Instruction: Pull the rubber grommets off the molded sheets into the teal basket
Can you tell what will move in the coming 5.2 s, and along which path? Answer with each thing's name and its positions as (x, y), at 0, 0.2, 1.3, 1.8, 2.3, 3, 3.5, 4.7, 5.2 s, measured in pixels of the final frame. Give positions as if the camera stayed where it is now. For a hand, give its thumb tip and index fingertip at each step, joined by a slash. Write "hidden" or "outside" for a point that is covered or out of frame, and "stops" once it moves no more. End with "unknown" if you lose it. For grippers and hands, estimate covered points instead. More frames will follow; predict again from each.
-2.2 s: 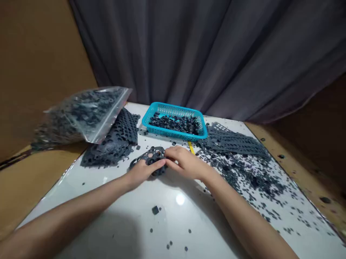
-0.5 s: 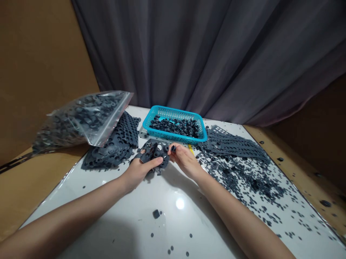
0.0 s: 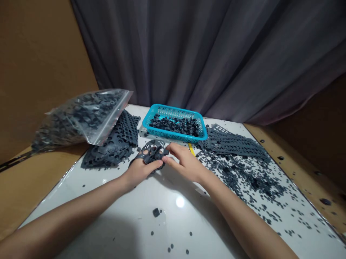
left hand: (163, 160)/(162, 153) (166, 162)/(164, 159) (160, 151)/(161, 152) (162, 156)/(162, 154) (162, 148)/(158, 154) (158, 147)/(155, 145) (161, 148)/(156, 148) (162, 148)/(153, 148) (163, 155)/(159, 154)
right hand: (165, 156)/(167, 158) (163, 161)/(170, 169) (174, 147)/(174, 153) (163, 160)/(170, 164) (165, 153)/(167, 159) (175, 146)/(174, 150) (174, 152)/(172, 154) (177, 145)/(177, 154) (183, 128)/(183, 120)

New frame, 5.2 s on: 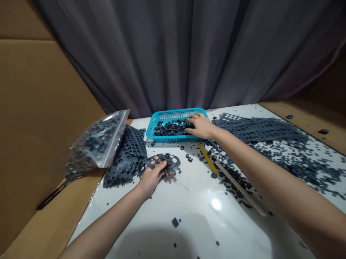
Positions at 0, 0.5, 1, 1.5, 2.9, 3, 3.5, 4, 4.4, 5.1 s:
small perforated black rubber sheet: (164, 164) (158, 171) (157, 166) (158, 162) (158, 164) (158, 164) (160, 166) (161, 165) (158, 166) (164, 163)
left hand: (169, 162)/(165, 162) (167, 158)/(167, 164) (156, 150)/(156, 161) (165, 158)/(164, 158) (164, 160)/(164, 159) (165, 160)/(165, 160) (165, 159)/(165, 160) (163, 161)/(164, 160) (163, 161)/(163, 161) (179, 158)/(176, 161)
right hand: (186, 129)/(185, 121) (163, 167)/(173, 171) (172, 150)/(175, 157) (167, 166)/(164, 159) (168, 158)/(169, 164) (168, 158)/(170, 164) (170, 158)/(173, 163) (174, 149)/(172, 155) (178, 144)/(172, 150) (202, 131)/(196, 125)

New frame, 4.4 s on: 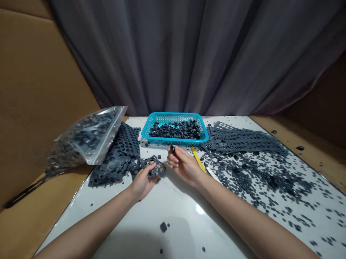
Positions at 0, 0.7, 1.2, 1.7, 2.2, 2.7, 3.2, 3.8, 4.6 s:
small perforated black rubber sheet: (151, 168) (159, 165) outside hidden hidden hidden hidden hidden hidden
long black rubber grommet sheet: (125, 142) (125, 142) (125, 142) (125, 142) (125, 142) (128, 144) (136, 156) (170, 230) (161, 208)
left hand: (157, 163)/(156, 162) (175, 161)/(171, 164) unknown
right hand: (175, 147)/(168, 153) (199, 136)/(193, 129) (295, 99)/(283, 101) (277, 167)/(271, 162) (215, 191)/(205, 184) (216, 240)/(204, 225) (228, 177)/(226, 161) (242, 173)/(240, 166) (211, 194)/(200, 180)

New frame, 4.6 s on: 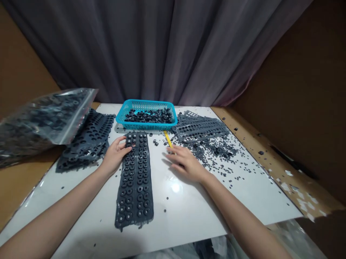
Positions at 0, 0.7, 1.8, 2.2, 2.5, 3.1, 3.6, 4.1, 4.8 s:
long black rubber grommet sheet: (136, 178) (130, 174) (132, 172) (134, 171) (132, 170) (131, 163) (130, 166) (130, 170) (129, 167)
left hand: (134, 146)/(128, 137) (125, 143)/(124, 139) (125, 140)/(124, 135) (130, 150)/(129, 137) (128, 143)/(131, 131) (139, 132)/(140, 132) (136, 133)/(139, 136) (139, 131)/(140, 140) (119, 116)/(118, 126)
right hand: (175, 162)/(168, 154) (180, 155)/(177, 153) (183, 150)/(181, 142) (152, 137)/(153, 134) (148, 131)/(146, 120) (143, 137)/(150, 135) (139, 138)/(146, 138) (136, 134)/(146, 142) (154, 112)/(153, 127)

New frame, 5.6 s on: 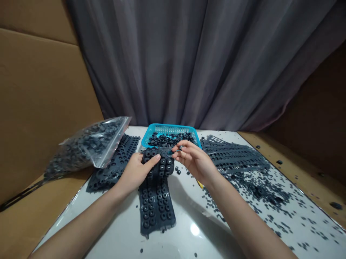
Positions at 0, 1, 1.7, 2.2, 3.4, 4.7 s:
long black rubber grommet sheet: (157, 187) (158, 190) (156, 184) (158, 184) (161, 143) (134, 126)
handful of black rubber grommets: (180, 149) hidden (182, 148) hidden hidden (189, 128)
left hand: (162, 155)/(160, 163) (161, 155)/(161, 163) (159, 153)/(158, 156) (164, 162)/(165, 162) (172, 130)/(169, 137) (128, 107)/(126, 110)
right hand: (181, 149)/(180, 145) (167, 159)/(172, 167) (186, 143)/(181, 158) (167, 161)/(172, 166) (165, 134)/(173, 143) (194, 126)/(184, 135)

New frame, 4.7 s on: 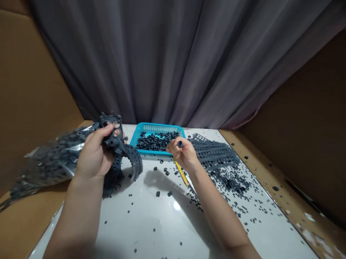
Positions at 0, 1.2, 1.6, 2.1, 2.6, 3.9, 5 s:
long black rubber grommet sheet: (123, 147) hidden (135, 154) (143, 151) (145, 158) (152, 166) (141, 254)
single black rubber grommet: (170, 194) (169, 183) (165, 174) hidden hidden hidden hidden
right hand: (185, 146)/(174, 148) (168, 187)/(169, 184) (160, 181)/(164, 162) (163, 160)/(169, 149) (153, 155)/(157, 150) (167, 139)/(171, 135) (157, 252)/(159, 250)

